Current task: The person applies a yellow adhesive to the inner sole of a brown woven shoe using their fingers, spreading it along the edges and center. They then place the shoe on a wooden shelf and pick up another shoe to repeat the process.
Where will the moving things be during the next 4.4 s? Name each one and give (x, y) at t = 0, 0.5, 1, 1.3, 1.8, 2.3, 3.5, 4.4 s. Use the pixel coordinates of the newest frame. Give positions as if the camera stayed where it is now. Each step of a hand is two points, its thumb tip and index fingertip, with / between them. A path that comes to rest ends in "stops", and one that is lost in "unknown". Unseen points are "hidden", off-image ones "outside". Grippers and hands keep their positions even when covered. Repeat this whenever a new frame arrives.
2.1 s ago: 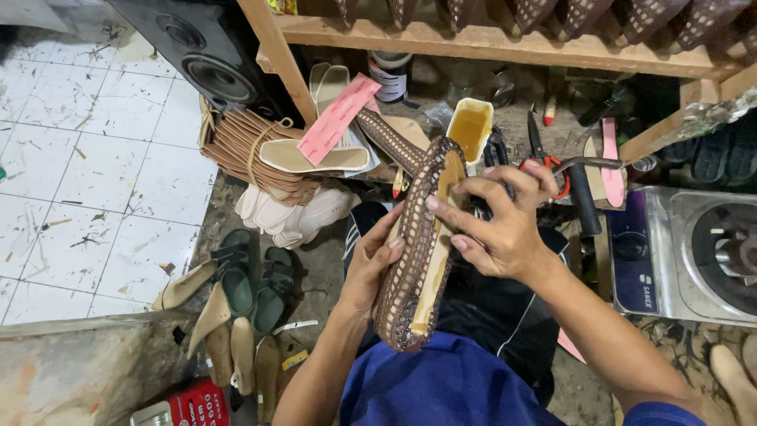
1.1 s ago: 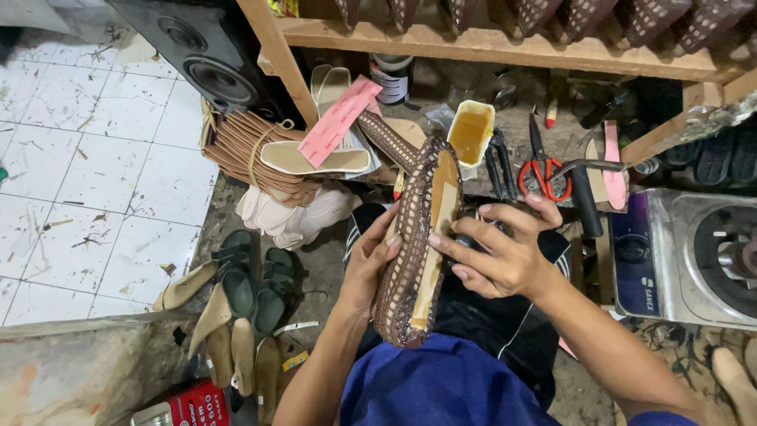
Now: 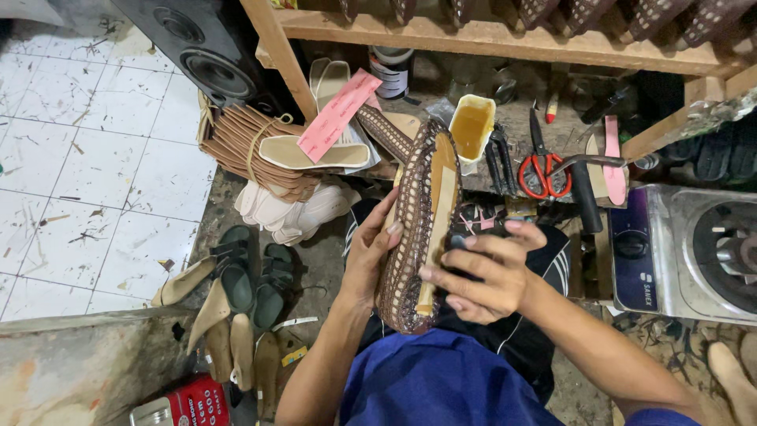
brown woven shoe with exposed tan inner sole: (420, 227) (420, 221) (419, 218) (416, 218) (418, 225) (423, 241) (403, 224) (423, 232)
left hand: (398, 230)/(402, 189) (398, 224)/(400, 185) (396, 220)/(397, 184) (395, 220)/(396, 183) (394, 227)/(404, 189) (396, 242)/(417, 202) (371, 233)/(396, 209) (390, 238)/(413, 211)
right hand: (444, 290)/(425, 259) (440, 298)/(420, 270) (437, 294)/(420, 268) (437, 298)/(416, 273) (440, 264)/(420, 240) (449, 255)/(429, 229) (483, 168)/(465, 162) (475, 183)/(435, 167)

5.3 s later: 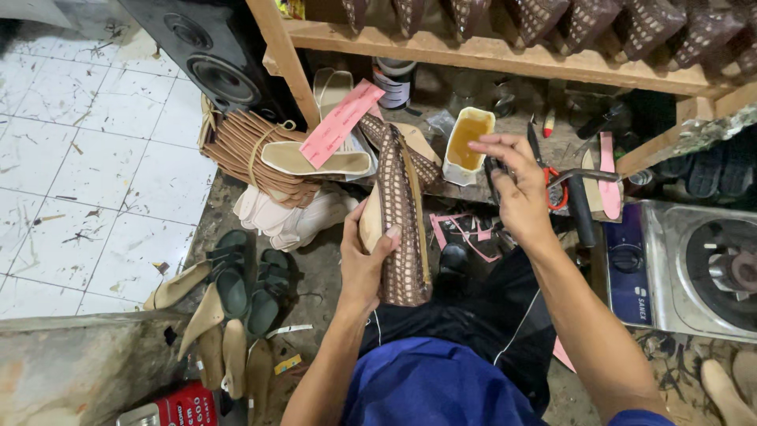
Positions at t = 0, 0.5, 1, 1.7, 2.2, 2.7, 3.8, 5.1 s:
brown woven shoe with exposed tan inner sole: (399, 219) (409, 228) (405, 233) (420, 237) (423, 235) (424, 233) (430, 226) (431, 246)
left hand: (394, 233)/(376, 200) (376, 235)/(401, 215) (374, 240)/(397, 216) (392, 245)/(411, 217) (396, 243)/(411, 213) (399, 239)/(413, 209) (403, 235)/(415, 204) (404, 259)/(423, 219)
right hand: (489, 181)/(466, 153) (483, 160)/(467, 124) (493, 161)/(477, 149) (452, 243)/(434, 209) (452, 242)/(436, 213) (448, 249)/(435, 218) (439, 296)/(423, 273) (479, 235)/(458, 216)

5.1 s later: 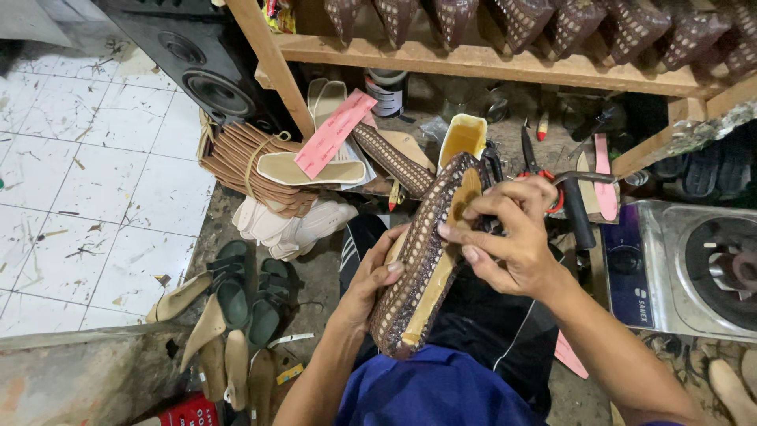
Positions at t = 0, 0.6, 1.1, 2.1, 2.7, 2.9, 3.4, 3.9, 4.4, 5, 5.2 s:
brown woven shoe with exposed tan inner sole: (426, 254) (436, 224) (407, 224) (414, 216) (421, 220) (420, 222) (425, 236) (427, 257) (433, 270) (423, 280) (424, 290)
left hand: (399, 268)/(418, 227) (421, 287)/(380, 195) (403, 261)/(378, 219) (419, 255)/(404, 227) (424, 258)/(406, 225) (426, 259)/(408, 224) (429, 267)/(415, 223) (430, 282)/(423, 227) (434, 296)/(428, 252) (400, 248)/(400, 210) (389, 237)/(401, 207)
right hand: (473, 243)/(452, 224) (495, 187)/(504, 154) (484, 170)/(464, 140) (456, 270)/(431, 229) (465, 278)/(429, 245) (467, 279)/(429, 245) (462, 278)/(427, 246) (465, 282)/(428, 253) (463, 281)/(427, 248) (444, 256)/(424, 218) (437, 252)/(419, 214)

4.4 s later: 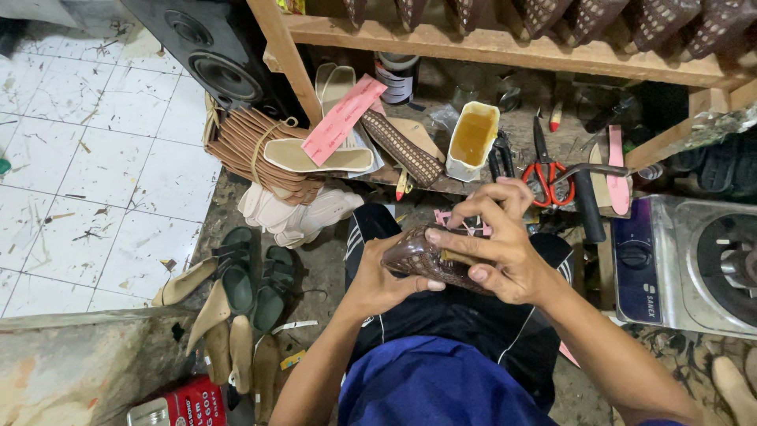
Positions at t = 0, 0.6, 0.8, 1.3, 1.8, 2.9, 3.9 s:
brown woven shoe with exposed tan inner sole: (440, 259) (430, 269) (430, 279) (430, 291) (429, 292) (403, 260) (413, 279)
left hand: (440, 285)/(436, 242) (407, 237)/(408, 199) (397, 226)/(409, 195) (399, 219)/(424, 209) (397, 217)/(428, 214) (383, 196)/(417, 197) (391, 206)/(426, 204)
right hand: (472, 271)/(435, 237) (453, 246)/(433, 207) (445, 241)/(428, 202) (451, 247)/(430, 215) (446, 272)/(427, 243) (451, 347)/(415, 289) (453, 221)/(439, 220)

